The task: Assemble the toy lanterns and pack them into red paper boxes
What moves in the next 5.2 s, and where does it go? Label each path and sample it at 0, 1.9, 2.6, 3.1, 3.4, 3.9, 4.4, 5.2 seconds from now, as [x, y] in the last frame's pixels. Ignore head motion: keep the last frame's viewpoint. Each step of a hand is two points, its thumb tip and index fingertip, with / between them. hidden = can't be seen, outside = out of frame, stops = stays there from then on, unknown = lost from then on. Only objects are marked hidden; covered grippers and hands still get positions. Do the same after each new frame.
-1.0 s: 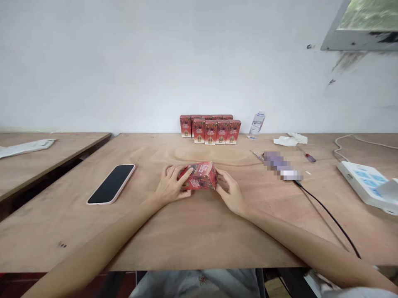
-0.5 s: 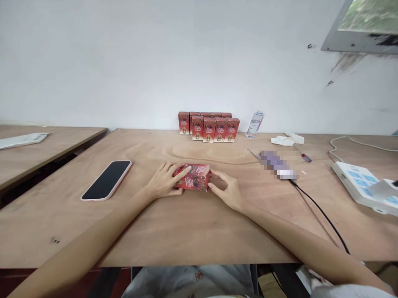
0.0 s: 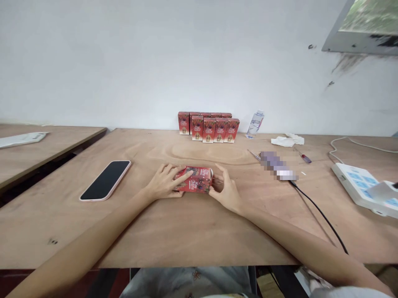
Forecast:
red paper box: [195, 180] [195, 171] [169, 158] [180, 166] [184, 169] stops
left hand: [183, 187]/[192, 173] [184, 179]/[186, 167] [165, 157]/[176, 159] [184, 171]/[188, 168] [190, 175]/[193, 172] [193, 178]/[190, 170] [187, 169]/[192, 169] [189, 172]/[189, 169]

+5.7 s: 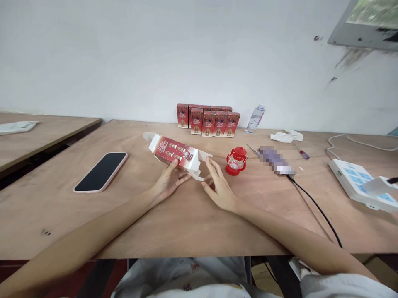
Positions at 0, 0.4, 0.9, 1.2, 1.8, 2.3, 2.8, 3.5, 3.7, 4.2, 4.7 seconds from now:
red paper box: [176, 154] [182, 161] [156, 144] [147, 135] [136, 123] stops
red toy lantern: [236, 161] [236, 161] [236, 161] [236, 161] [236, 161] [234, 159] [209, 167] [210, 171] [207, 174] stops
left hand: [180, 158]/[183, 159] [186, 165]/[182, 160] [155, 143]/[153, 142] unknown
right hand: [204, 184]/[204, 159] [200, 189]/[198, 169] [201, 190]/[198, 173] [201, 188]/[198, 173] [210, 179]/[207, 166] [228, 161]/[244, 144] [209, 174]/[210, 164] [218, 162]/[217, 166] [214, 164]/[215, 172] [214, 163]/[214, 171] [212, 165]/[211, 173]

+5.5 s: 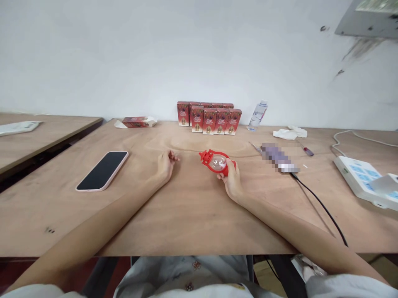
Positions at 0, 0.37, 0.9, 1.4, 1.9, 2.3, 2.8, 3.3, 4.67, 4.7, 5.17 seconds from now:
red toy lantern: [217, 163] [218, 160] [203, 167] [201, 171] [201, 169] [185, 150] [167, 145] [173, 149] [174, 153] stops
small white pull tab: hidden hidden hidden [215, 167] [215, 166] [217, 159] [183, 159] stops
white battery cover: hidden hidden hidden [213, 171] [200, 152] [190, 139] [184, 142] [179, 146] [185, 152] stops
left hand: [173, 148]/[173, 157] [183, 162]/[185, 161] [196, 171]/[196, 154] [196, 174]/[195, 165] [197, 174]/[195, 165] [191, 159]/[185, 152] [177, 148]/[173, 148] [181, 154]/[173, 147] [166, 160]/[166, 155] stops
right hand: [226, 158]/[226, 164] [226, 158]/[228, 163] [207, 174]/[215, 160] [215, 168]/[215, 167] [216, 163]/[216, 168] [219, 156]/[219, 161] [184, 155]/[183, 158] [190, 149]/[190, 145] [187, 156]/[185, 158] [187, 156]/[185, 158] [188, 153]/[187, 155]

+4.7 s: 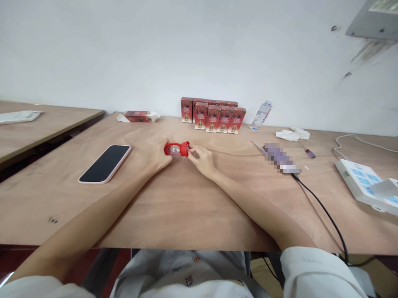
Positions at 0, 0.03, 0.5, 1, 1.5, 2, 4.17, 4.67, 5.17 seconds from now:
right hand: [189, 153]/[188, 154] [190, 153]/[188, 154] [191, 149]/[190, 151] [190, 157]/[189, 158] [189, 151]/[187, 151] [190, 151]/[187, 152] [190, 154]/[187, 144] [190, 154]/[189, 150] [191, 155]/[190, 154]

